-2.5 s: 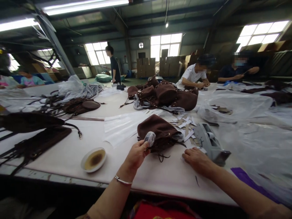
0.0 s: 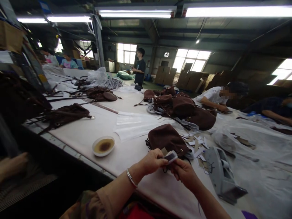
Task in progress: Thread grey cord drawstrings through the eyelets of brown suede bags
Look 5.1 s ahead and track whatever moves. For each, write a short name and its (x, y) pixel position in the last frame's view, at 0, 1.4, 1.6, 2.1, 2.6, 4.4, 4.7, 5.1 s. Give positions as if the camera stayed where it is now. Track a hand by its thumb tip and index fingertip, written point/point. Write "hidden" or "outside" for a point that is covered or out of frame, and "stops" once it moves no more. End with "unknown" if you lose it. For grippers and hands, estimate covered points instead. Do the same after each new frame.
coiled grey cord: (170, 158) (169, 169) (168, 167) (169, 165) (170, 168) (177, 166) (181, 166) (181, 166)
small cardboard strip: (164, 151) (171, 170) (170, 166) (170, 167) (170, 167) (176, 165) (180, 166) (180, 166)
left hand: (168, 163)/(166, 164) (167, 174)/(172, 173) (171, 175)/(174, 172) (173, 174)/(172, 177) (174, 174)/(168, 175) (174, 164)/(174, 170) (180, 167)/(178, 173) (180, 167)/(178, 173)
right hand: (171, 162)/(169, 168) (174, 168)/(172, 167) (172, 167)/(173, 168) (173, 165)/(174, 171) (173, 169)/(173, 174) (234, 170)/(231, 165) unknown

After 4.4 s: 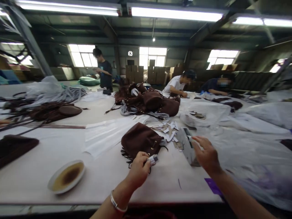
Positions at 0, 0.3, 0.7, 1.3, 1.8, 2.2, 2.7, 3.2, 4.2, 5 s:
coiled grey cord: (153, 160) (156, 159) (157, 159) (155, 160) (155, 163) (154, 161) (156, 163) (155, 160) (144, 155) (134, 143)
small cardboard strip: (152, 160) (155, 160) (155, 160) (154, 160) (155, 163) (154, 162) (155, 162) (155, 161) (142, 157) (133, 144)
left hand: (150, 160)/(151, 166) (155, 160)/(155, 166) (155, 160)/(155, 166) (152, 161)/(154, 167) (154, 165)/(156, 168) (154, 166)/(156, 169) (153, 169)/(158, 167) (154, 166)/(157, 167) (141, 159)/(145, 164) (130, 145)/(134, 143)

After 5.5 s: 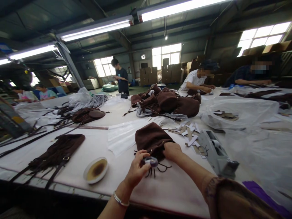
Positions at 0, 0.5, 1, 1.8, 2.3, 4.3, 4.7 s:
brown suede bag: (153, 137) (161, 136) (163, 138) (159, 141) (159, 142) (167, 133) (167, 133)
coiled grey cord: (151, 162) (149, 150) (148, 142) stops
long grey cord: (174, 158) (169, 170) (166, 171) (146, 181) (172, 189) (149, 191) (151, 186)
left hand: (150, 164)/(150, 156) (147, 146)/(147, 139) (163, 157)/(162, 161) (139, 197)/(143, 204) unknown
right hand: (163, 151)/(165, 149) (190, 188)/(191, 196) (174, 184)/(172, 180) (183, 160)/(181, 160) (161, 166)/(165, 169) (178, 157)/(177, 155) (179, 158)/(178, 160)

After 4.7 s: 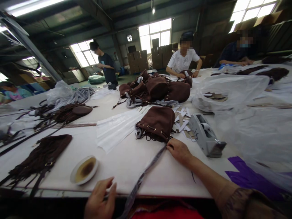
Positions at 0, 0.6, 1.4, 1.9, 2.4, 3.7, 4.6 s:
long grey cord: (141, 179) (157, 158) (166, 149) (162, 163) (155, 165) (151, 184) (156, 172)
left hand: (115, 190)/(115, 183) (161, 161)/(159, 164) (159, 155)/(161, 158) (162, 160)/(161, 171) (144, 187)/(138, 193) (143, 204)/(142, 213) (131, 189)/(127, 194)
right hand: (169, 147)/(169, 148) (172, 144)/(170, 141) (172, 145)/(173, 146) (174, 137)/(174, 141) (173, 136)/(173, 139) (163, 170)/(168, 175) (179, 162)/(187, 169)

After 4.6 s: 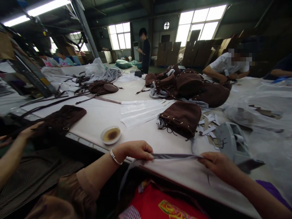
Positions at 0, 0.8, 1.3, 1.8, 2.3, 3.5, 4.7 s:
long grey cord: (176, 157) (170, 154) (158, 163) (152, 146) (150, 133) (160, 146) (162, 148)
left hand: (153, 159)/(148, 162) (154, 143)/(156, 143) (151, 135)/(150, 136) (150, 128)/(149, 131) (149, 132)/(151, 135) (158, 144)/(159, 146) (162, 152)/(160, 150)
right hand: (199, 158)/(206, 167) (184, 164)/(186, 169) (170, 175)/(170, 179) (157, 158)/(157, 151) (155, 149)/(153, 150) (163, 145)/(164, 148) (165, 150)/(162, 146)

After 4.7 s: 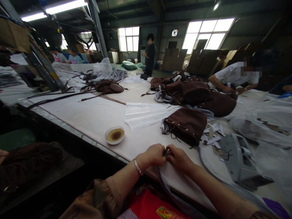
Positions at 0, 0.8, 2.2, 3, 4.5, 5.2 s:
left hand: (166, 158)/(163, 155) (163, 159)/(162, 158) (168, 154)/(165, 154) (172, 154)/(168, 154) (173, 156)/(169, 154) (172, 157)/(167, 156)
right hand: (169, 157)/(165, 151) (172, 149)/(175, 151) (171, 152)/(171, 155) (172, 151)/(172, 154) (176, 155)/(176, 156) (173, 154)/(176, 161)

